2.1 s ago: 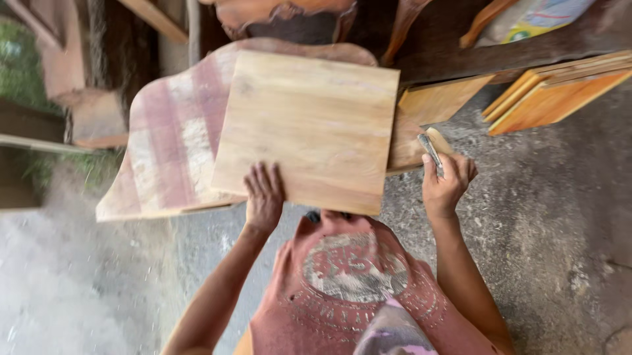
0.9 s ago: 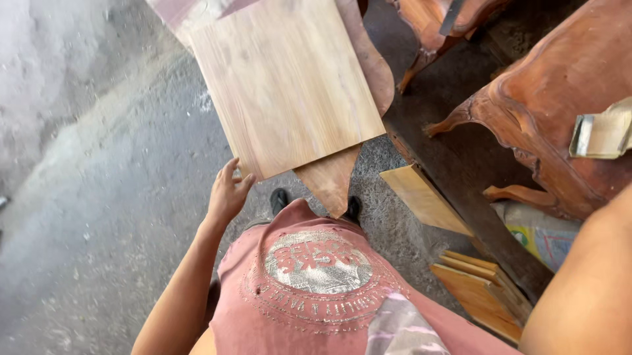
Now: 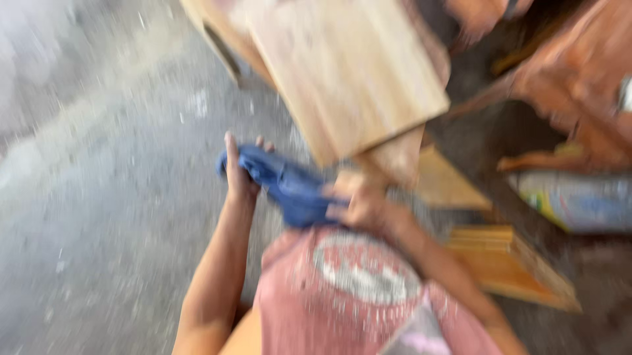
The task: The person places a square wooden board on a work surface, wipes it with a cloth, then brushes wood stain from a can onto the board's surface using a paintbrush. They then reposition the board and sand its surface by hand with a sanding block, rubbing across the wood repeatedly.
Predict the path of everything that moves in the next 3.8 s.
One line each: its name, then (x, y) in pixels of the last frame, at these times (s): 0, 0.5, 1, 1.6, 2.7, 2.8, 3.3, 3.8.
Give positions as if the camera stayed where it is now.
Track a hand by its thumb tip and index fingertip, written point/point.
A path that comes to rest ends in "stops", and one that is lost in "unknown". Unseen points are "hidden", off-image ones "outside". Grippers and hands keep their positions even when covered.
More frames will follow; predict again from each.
square wooden board: (348, 71) (348, 71) (348, 71) (348, 71) (348, 71) (348, 71) (394, 50) (391, 49)
blue cloth: (286, 185) (375, 169) (445, 168) (516, 168) hidden hidden hidden hidden
left hand: (235, 135)/(247, 134) (347, 125)/(344, 113) (212, 167)/(215, 165) (218, 215)/(224, 213) (318, 150)/(315, 149) (324, 136)/(319, 135) (314, 50)/(292, 32) (305, 29)/(284, 23)
right hand: (343, 198)/(333, 180) (402, 193)/(412, 172) (524, 174)/(564, 151) (552, 180)/(592, 166) outside outside (421, 149)/(425, 146) (425, 121)/(429, 124)

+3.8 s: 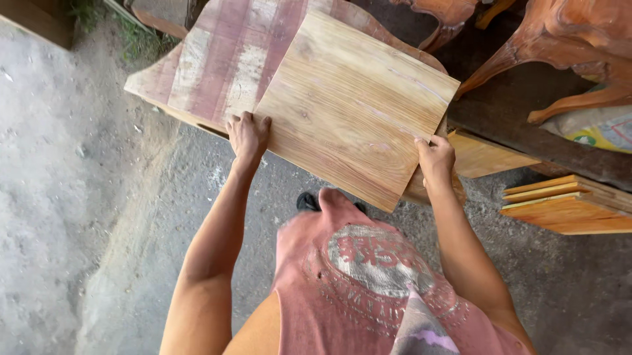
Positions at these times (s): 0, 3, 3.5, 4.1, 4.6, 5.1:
square wooden board: (355, 110) (334, 111) stops
yellow-handled paintbrush: hidden (398, 112) (372, 157) (397, 110) (317, 79) (362, 117)
orange can of wood stain: hidden outside outside outside (317, 89) (319, 88)
right hand: (417, 139)/(423, 138) (413, 128)/(420, 125) (378, 157)/(381, 160) (388, 106)/(399, 107) (310, 78)/(317, 72) (359, 112)/(365, 114)

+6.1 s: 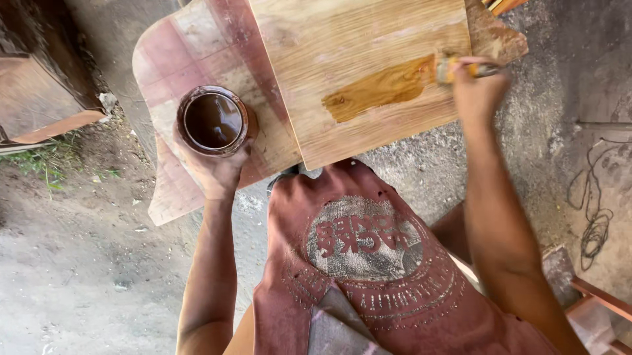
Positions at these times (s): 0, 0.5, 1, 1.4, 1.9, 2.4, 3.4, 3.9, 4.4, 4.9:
yellow-handled paintbrush: (462, 69) (430, 46) (296, 25) outside (322, 72) (337, 155) (346, 110) (339, 112) (378, 126) (434, 100)
orange can of wood stain: (216, 121) (222, 109) (220, 103) stops
left hand: (253, 142)/(182, 115) (262, 128)/(187, 103) (252, 183)/(203, 182) (271, 255)/(253, 262) (268, 224)/(250, 224) (263, 209)/(248, 202) (291, 194)/(285, 197) (339, 184)/(329, 189) (290, 195)/(287, 196) (266, 161)/(262, 157)
right hand: (438, 66)/(439, 63) (421, 53)/(419, 54) (297, 35)/(291, 37) outside (312, 83)/(312, 81) (340, 150)/(341, 146) (350, 107)/(348, 103) (348, 111)/(350, 108) (378, 124)/(384, 121) (415, 93)/(416, 97)

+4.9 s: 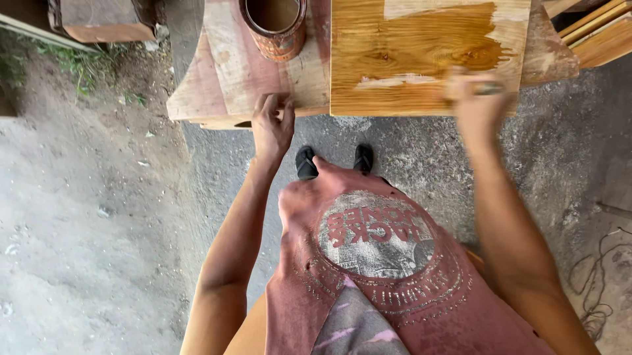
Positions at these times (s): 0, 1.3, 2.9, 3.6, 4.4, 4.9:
yellow-handled paintbrush: (472, 89) (539, 94) outside outside outside outside
left hand: (291, 102)/(288, 97) (326, 67)/(319, 75) (321, 68)/(314, 74) (321, 71)/(315, 75) stops
right hand: (455, 77)/(455, 82) (518, 83)/(519, 83) outside outside outside outside

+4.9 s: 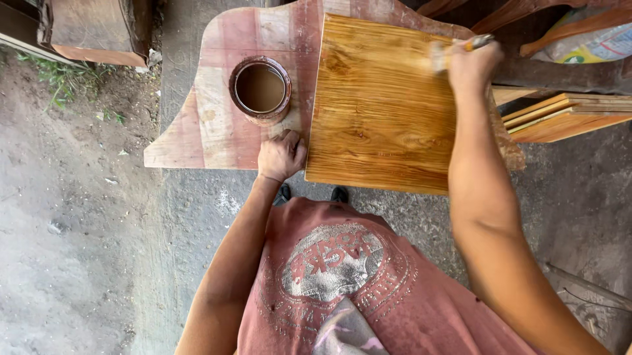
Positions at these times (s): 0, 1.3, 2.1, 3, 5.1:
yellow-handled paintbrush: (459, 50) (474, 66) (486, 116) (478, 164) hidden
left hand: (302, 141)/(297, 144) (297, 141)/(291, 144) (294, 141)/(288, 145) (297, 143)/(290, 146) (266, 177)/(268, 186)
right hand: (432, 40)/(428, 41) (485, 48)/(488, 57) (479, 109)/(479, 114) (477, 165)/(481, 162) unknown

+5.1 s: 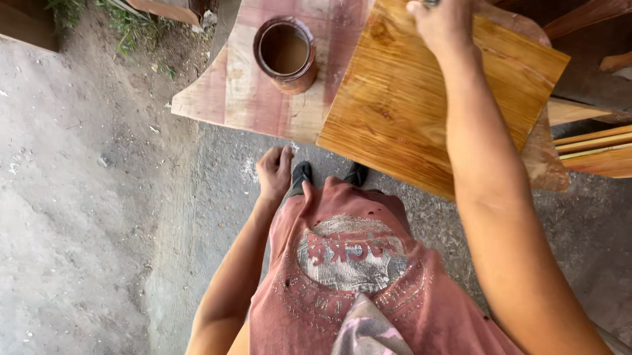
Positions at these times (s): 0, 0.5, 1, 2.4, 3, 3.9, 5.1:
square wooden board: (439, 97) (439, 97) (439, 97) (439, 97) (439, 97) (439, 97) (437, 115)
yellow-handled paintbrush: hidden (338, 165) (489, 206) (554, 152) (574, 75) (408, 77) (495, 289)
left hand: (286, 147)/(287, 157) (245, 173)/(250, 184) (296, 159)/(291, 155) (332, 150)/(317, 138) (326, 151)/(313, 139) (328, 149)/(314, 137) (379, 167)/(387, 155)

